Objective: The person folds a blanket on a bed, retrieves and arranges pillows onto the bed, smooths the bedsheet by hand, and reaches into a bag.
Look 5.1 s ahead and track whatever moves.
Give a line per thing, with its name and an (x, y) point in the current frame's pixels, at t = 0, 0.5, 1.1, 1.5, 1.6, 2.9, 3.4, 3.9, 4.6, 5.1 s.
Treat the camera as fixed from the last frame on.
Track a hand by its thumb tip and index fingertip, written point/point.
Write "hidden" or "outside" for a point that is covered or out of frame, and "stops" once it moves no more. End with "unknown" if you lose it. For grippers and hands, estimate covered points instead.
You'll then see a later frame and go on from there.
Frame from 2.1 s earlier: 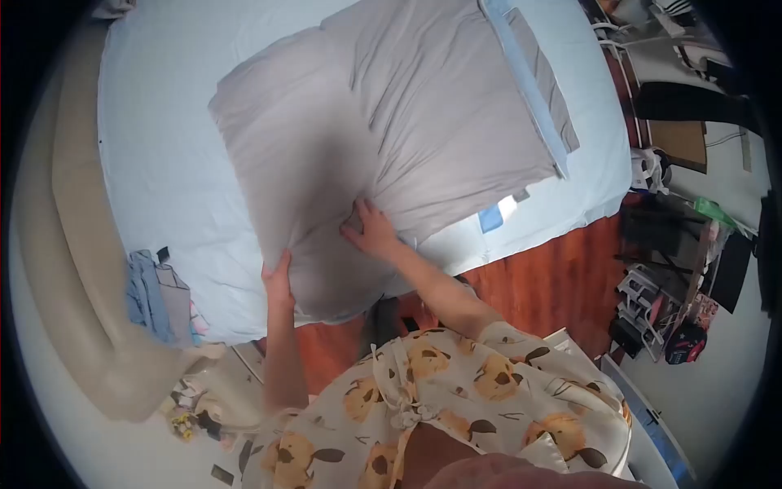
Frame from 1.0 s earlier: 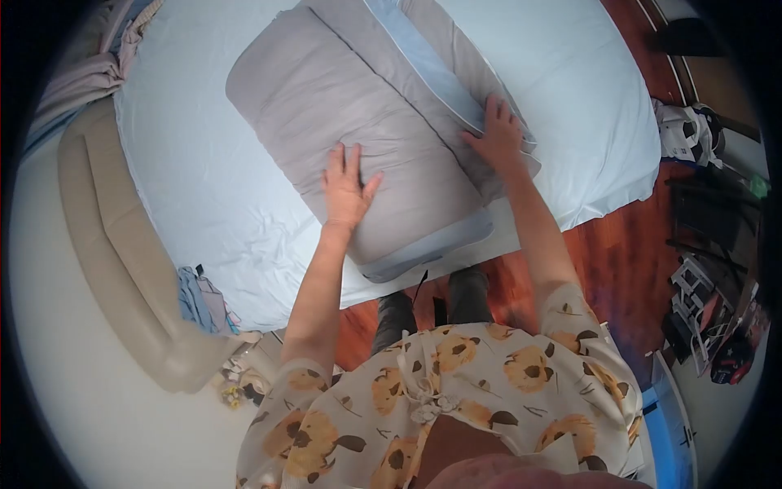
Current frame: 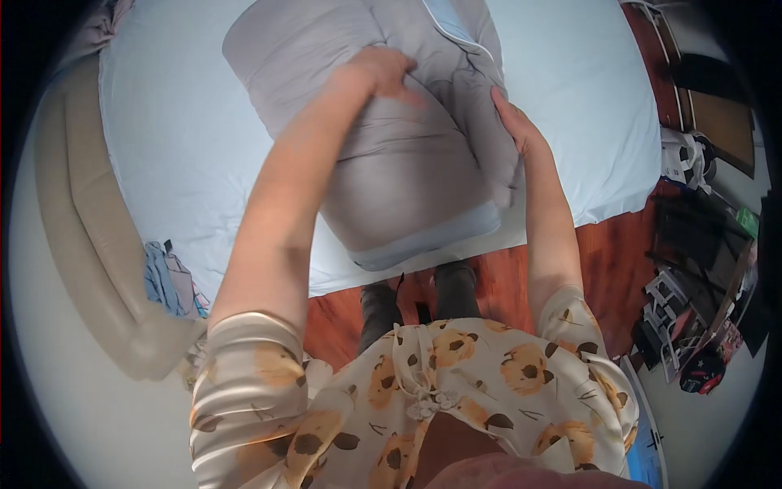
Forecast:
gray blanket with blue trim: (391, 128) (392, 123) (280, 144) (257, 175) (252, 180) (260, 176) (357, 140) (340, 122) (345, 127) (336, 122)
left hand: (405, 113)/(406, 72) (350, 30)/(332, 32) (169, 169)/(173, 155) (160, 180)/(162, 167) (162, 178)/(163, 166) (140, 193)/(146, 172) (347, 53)/(333, 28) (340, 199)/(331, 177) (370, 245)/(383, 215) (248, 100)/(240, 106)
right hand: (495, 91)/(493, 110) (508, 100)/(492, 109) (347, 102)/(332, 74) (344, 196)/(325, 168) (349, 221)/(332, 184) (306, 311)/(304, 268) (428, 196)/(422, 175) (400, 204)/(398, 175) (392, 223)/(394, 199) (378, 34)/(397, 42)

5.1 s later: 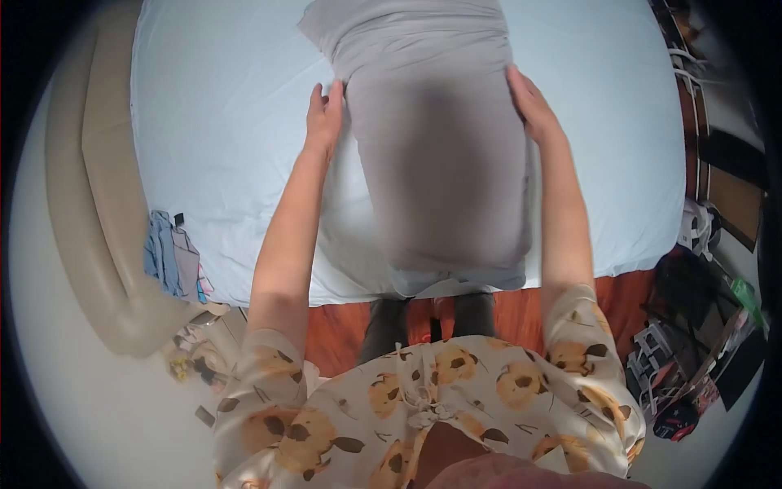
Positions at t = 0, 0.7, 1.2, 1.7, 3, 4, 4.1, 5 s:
gray blanket with blue trim: (434, 141) (372, 175) (346, 188) (389, 194) (106, 170) hidden hidden hidden
left hand: (341, 85)/(320, 87) (267, 181)/(272, 181) (228, 136)/(243, 131) (394, 300)/(396, 286) (107, 217)/(121, 201) (619, 394)/(621, 385) (630, 385)/(631, 379) (647, 439)/(646, 437)
right hand: (507, 70)/(507, 79) (440, 159)/(454, 140) (369, 138)/(378, 117) (459, 218)/(460, 214) (88, 200)/(106, 127) (575, 424)/(574, 418) (574, 426)/(571, 423) (625, 436)/(624, 434)

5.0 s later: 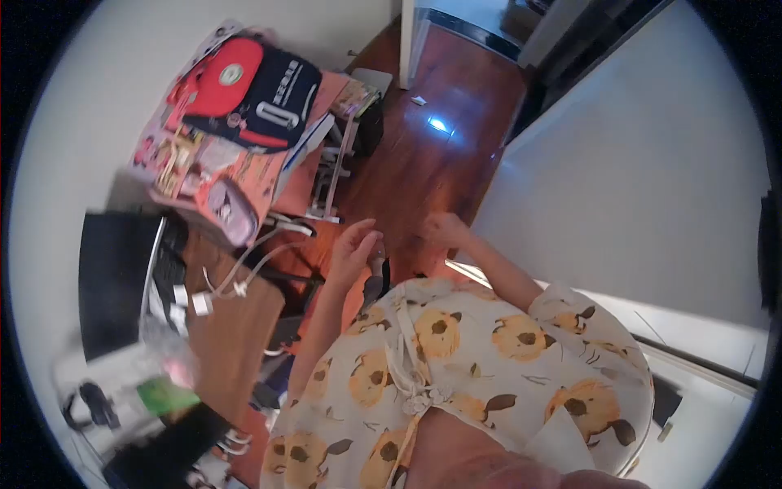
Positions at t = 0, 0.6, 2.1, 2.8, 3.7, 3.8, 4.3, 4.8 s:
left hand: (372, 239)/(372, 226) (461, 43)/(460, 44) outside outside outside outside outside outside
right hand: (426, 228)/(427, 226) (492, 83)/(492, 85) outside outside outside outside outside outside

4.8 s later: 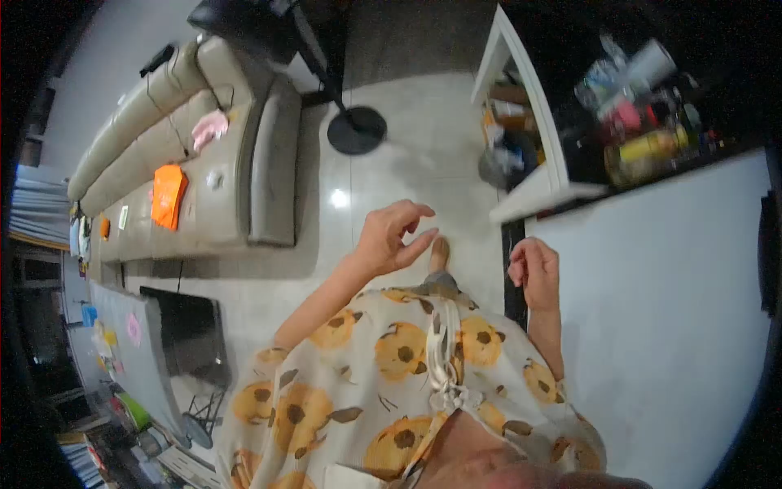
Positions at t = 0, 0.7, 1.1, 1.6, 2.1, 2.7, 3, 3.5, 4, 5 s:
left hand: (431, 231)/(431, 216) outside outside outside outside outside outside outside outside outside
right hand: (528, 242)/(515, 259) outside outside outside outside outside outside outside outside outside

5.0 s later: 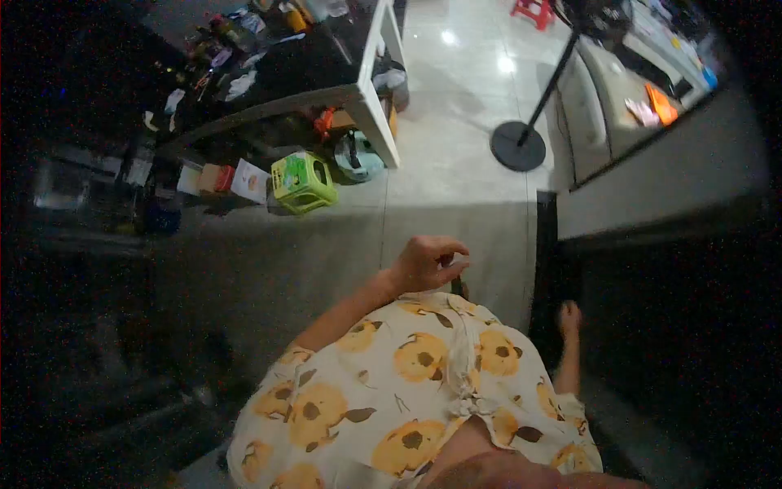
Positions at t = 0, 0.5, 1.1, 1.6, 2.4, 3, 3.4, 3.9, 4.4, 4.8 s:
left hand: (463, 264)/(462, 254) (418, 43)/(417, 40) outside outside outside outside outside outside outside outside
right hand: (564, 307)/(564, 304) (489, 84)/(487, 83) outside outside outside outside outside outside outside outside

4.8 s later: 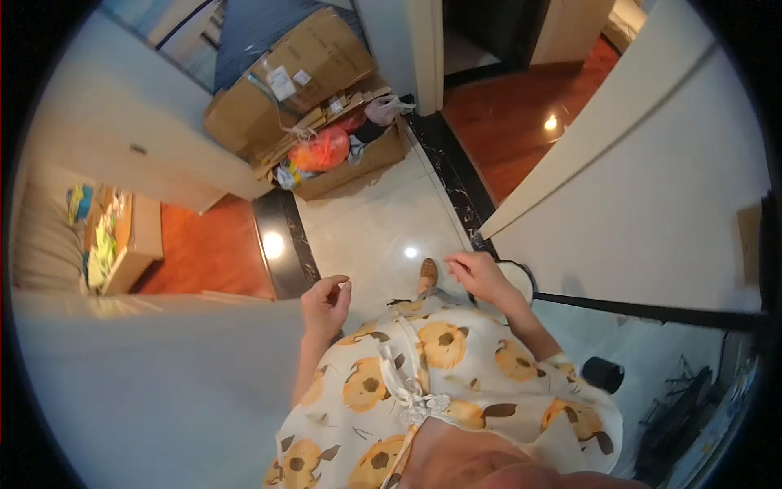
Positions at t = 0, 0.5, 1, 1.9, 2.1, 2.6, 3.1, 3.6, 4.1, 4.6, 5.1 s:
left hand: (347, 281)/(345, 277) (360, 97)/(360, 95) (483, 20)/(483, 18) (583, 3)/(584, 4) (596, 5)/(596, 5) (622, 5)/(622, 5) (645, 14)/(645, 14) (634, 4)/(633, 4) outside outside outside
right hand: (452, 266)/(447, 262) (429, 77)/(427, 77) (517, 27)/(516, 28) (599, 18)/(598, 19) (615, 18)/(614, 18) (633, 13)/(632, 13) (658, 31)/(657, 31) (645, 15)/(644, 14) (641, 11)/(640, 11) outside outside

